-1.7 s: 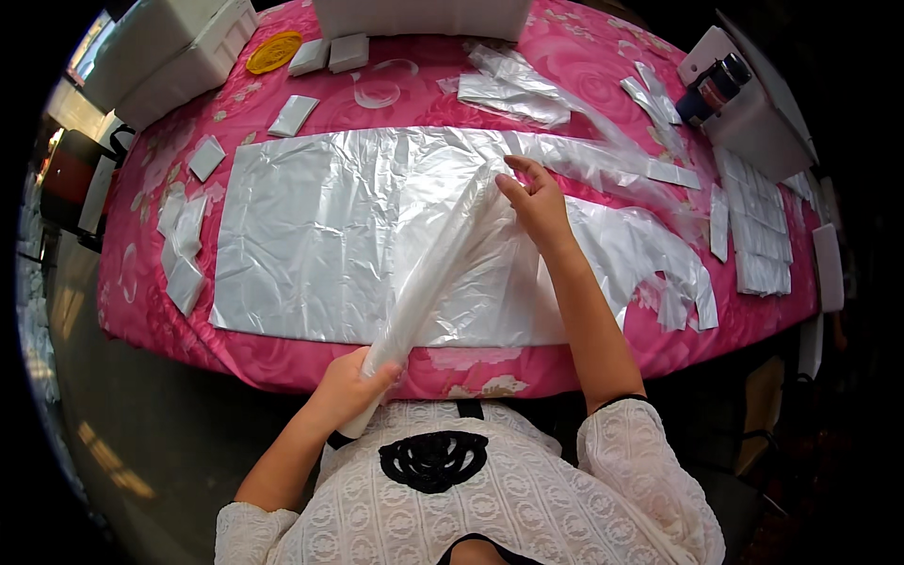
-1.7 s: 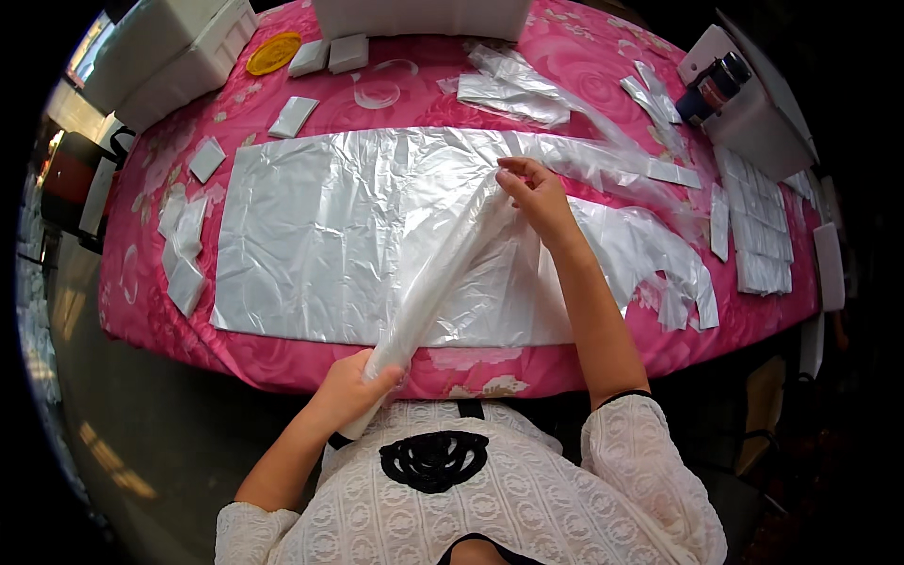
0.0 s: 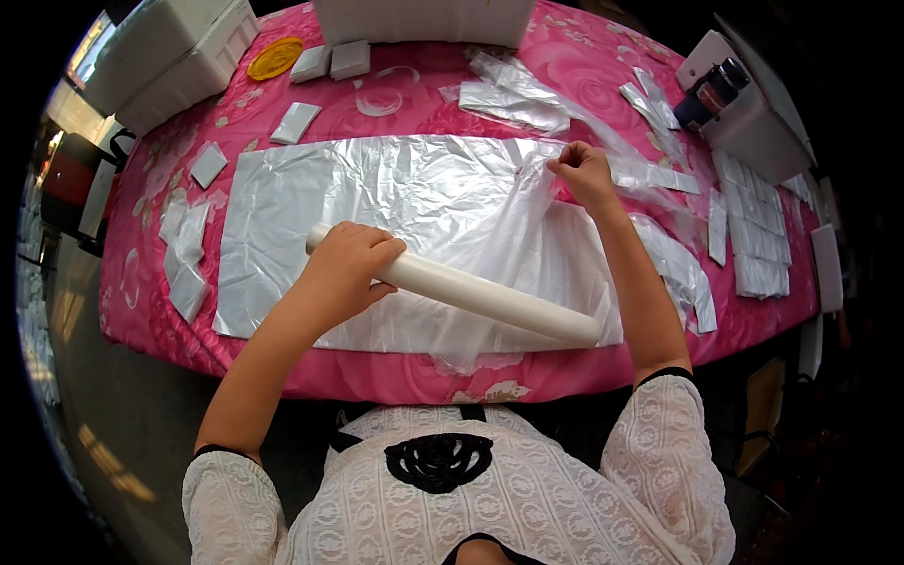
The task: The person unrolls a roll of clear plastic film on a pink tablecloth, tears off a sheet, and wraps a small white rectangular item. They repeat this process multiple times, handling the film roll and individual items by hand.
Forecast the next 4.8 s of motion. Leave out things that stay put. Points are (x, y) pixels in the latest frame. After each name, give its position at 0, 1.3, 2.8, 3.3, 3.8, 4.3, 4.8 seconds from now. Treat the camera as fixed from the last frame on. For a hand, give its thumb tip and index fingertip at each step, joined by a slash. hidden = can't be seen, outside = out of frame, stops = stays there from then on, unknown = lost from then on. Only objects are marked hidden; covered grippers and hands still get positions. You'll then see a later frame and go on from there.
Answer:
white rolling tube: (452, 287) (574, 186) (485, 178) stops
thin translucent plastic bag: (508, 247) (499, 278) (492, 290) (489, 328) (489, 270) stops
left hand: (390, 289)/(400, 252) (481, 399)/(501, 334) (462, 367)/(467, 351) (453, 342)/(474, 307) (463, 290)/(481, 267) (489, 327)/(479, 266) (481, 309)/(478, 261)
right hand: (550, 164)/(562, 164) (600, 260)/(610, 221) (509, 342)/(478, 316) (506, 310)/(493, 299) (502, 269)/(504, 284) (502, 275)/(505, 275) (503, 288)/(487, 258)

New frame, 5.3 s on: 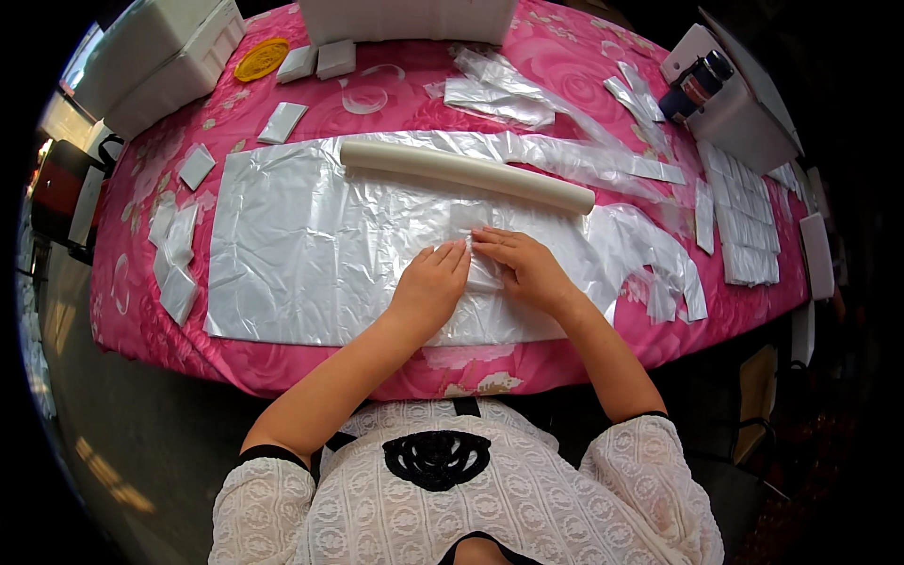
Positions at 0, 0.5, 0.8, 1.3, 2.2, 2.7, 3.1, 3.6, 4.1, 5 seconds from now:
thin translucent plastic bag: (473, 261) (478, 292) (468, 282) (464, 260) (474, 262) (469, 269) (456, 271) (440, 278) (413, 341) (429, 305)
left hand: (454, 280)/(466, 254) (456, 319)/(466, 298) (460, 297)/(459, 284) (455, 275)/(438, 236) (485, 306)/(464, 241) unknown
right hand: (503, 269)/(476, 244) (501, 307)/(475, 284) (488, 286)/(480, 276) (489, 260)/(492, 261) (486, 262)/(495, 259) (480, 263)/(493, 249) (481, 264)/(492, 250) (483, 263)/(492, 251) (454, 348)/(448, 349) (487, 318)/(484, 273)

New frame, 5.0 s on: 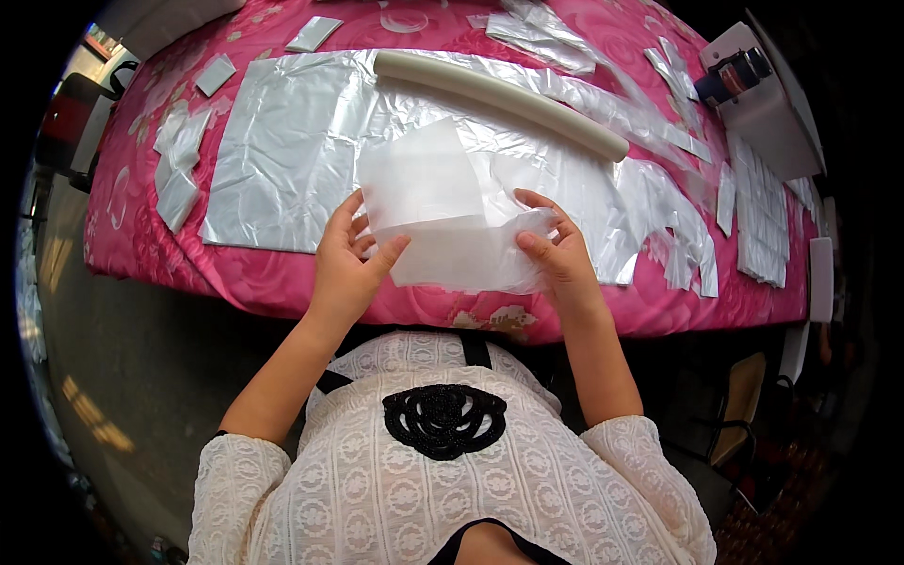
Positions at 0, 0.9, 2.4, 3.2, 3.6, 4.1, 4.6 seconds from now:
thin translucent plastic bag: (452, 219) (446, 247) (457, 182) (466, 201) (463, 206) (476, 209) (484, 201)
left hand: (403, 243)/(377, 194) (436, 253)/(430, 220) (408, 159)/(418, 114) (405, 185)/(408, 158) (435, 222)/(428, 165) (448, 234)/(420, 160) (433, 224)/(416, 156)
right hand: (514, 240)/(513, 197) (456, 273)/(447, 215) (514, 176)/(516, 136) (549, 234)/(552, 224) (428, 208)/(457, 161) (523, 219)/(573, 193) (424, 213)/(451, 168)

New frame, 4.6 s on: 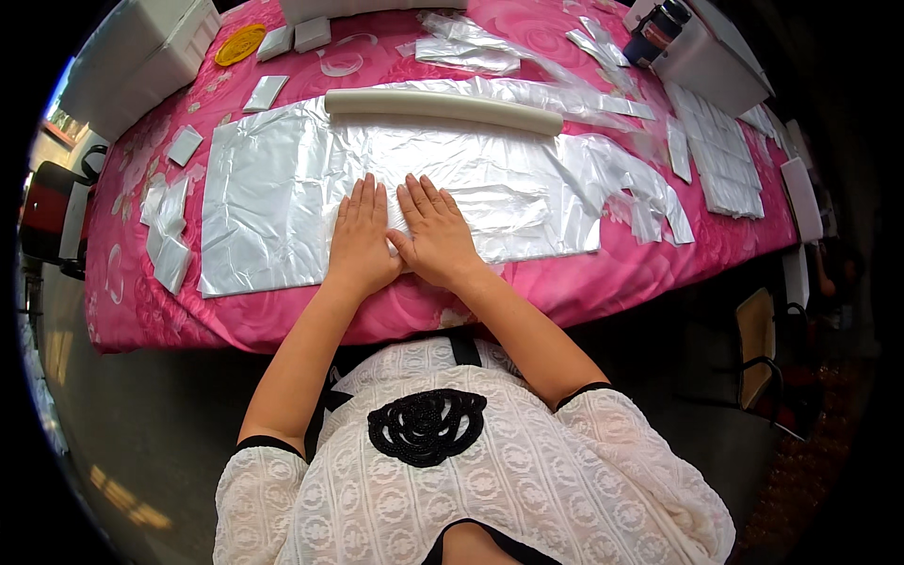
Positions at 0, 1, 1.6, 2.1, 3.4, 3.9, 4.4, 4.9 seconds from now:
white rolling tube: (445, 106) (445, 106) (503, 98) (409, 197) (394, 116) stops
thin translucent plastic bag: (445, 209) (408, 229) (412, 221) (424, 238) (425, 259) (416, 182) (412, 188) (409, 193)
left hand: (405, 240)/(375, 184) (353, 289)/(339, 228) (408, 334)/(414, 257) (438, 333)/(434, 261) (390, 260)/(403, 228) (416, 238)/(408, 189) (415, 235)/(401, 192) (389, 216)/(397, 191)
right hand: (393, 232)/(409, 186) (456, 155)/(452, 148) (527, 126)/(527, 95) (455, 203)/(427, 172) (437, 240)/(424, 230) (424, 191)/(434, 210) (426, 213)/(424, 173) (437, 211)/(402, 183)

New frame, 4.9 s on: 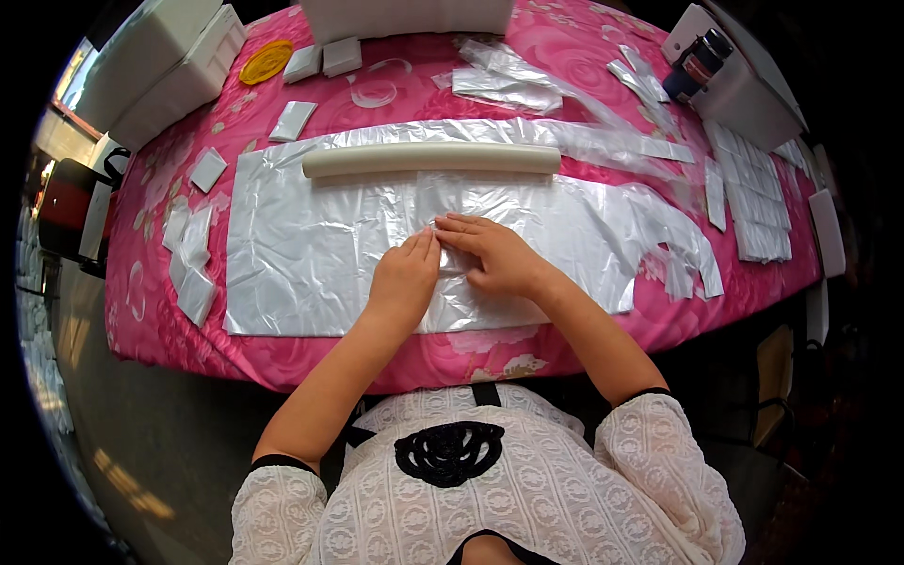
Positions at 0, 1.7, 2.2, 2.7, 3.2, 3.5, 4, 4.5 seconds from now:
thin translucent plastic bag: (445, 240) (446, 247) (454, 252) (464, 248) (439, 247) (437, 248) (336, 369) (196, 283)
left hand: (424, 264)/(433, 238) (455, 291)/(469, 261) (461, 297)/(461, 262) (494, 296)/(449, 223) (451, 289)/(413, 246) (426, 329)/(424, 299) (363, 393)/(376, 394) (198, 301)/(183, 292)
right hand: (473, 261)/(438, 231) (453, 240)/(469, 256) (461, 239)/(478, 259) (469, 247)/(484, 258) (476, 261)/(476, 256) (455, 253)/(455, 222) (337, 385)/(317, 339) (380, 353)/(360, 314)

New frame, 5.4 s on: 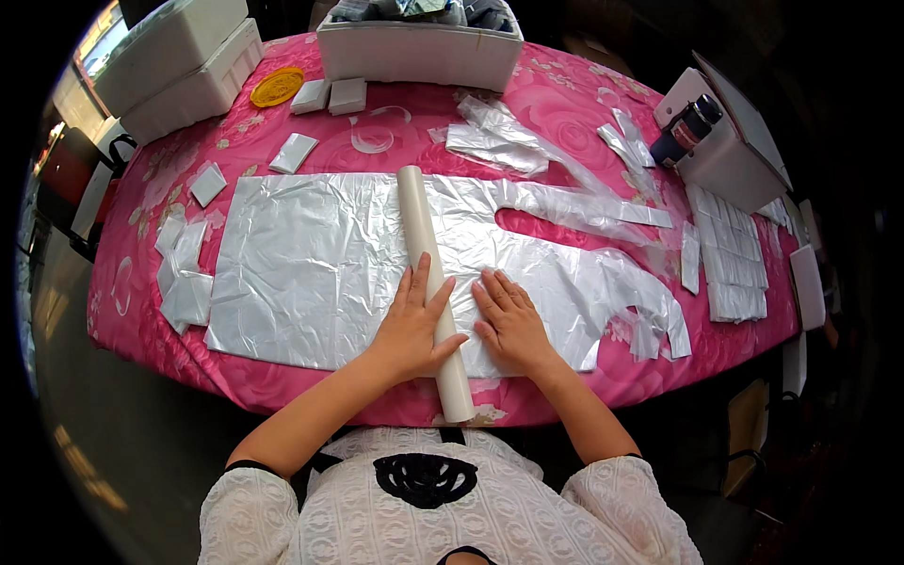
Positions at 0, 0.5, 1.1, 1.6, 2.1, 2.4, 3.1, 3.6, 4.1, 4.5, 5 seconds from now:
white rolling tube: (432, 290) (457, 300) (460, 300) (459, 300) (459, 300) (458, 301) (458, 302) (450, 299) stops
thin translucent plastic bag: (388, 268) (388, 268) (388, 268) (388, 268) (410, 269) stops
left hand: (459, 340)/(449, 280) (483, 351)/(476, 299) (482, 347)/(477, 296) unknown
right hand: (480, 322)/(479, 284) (625, 276)/(628, 265) (571, 284)/(581, 260) (615, 275)/(620, 271) (576, 291)/(582, 293) (575, 282)/(591, 257) (582, 292)/(584, 289) (428, 430)/(408, 370) (405, 391)/(406, 336) (413, 369)/(412, 340) (426, 381)/(425, 347)

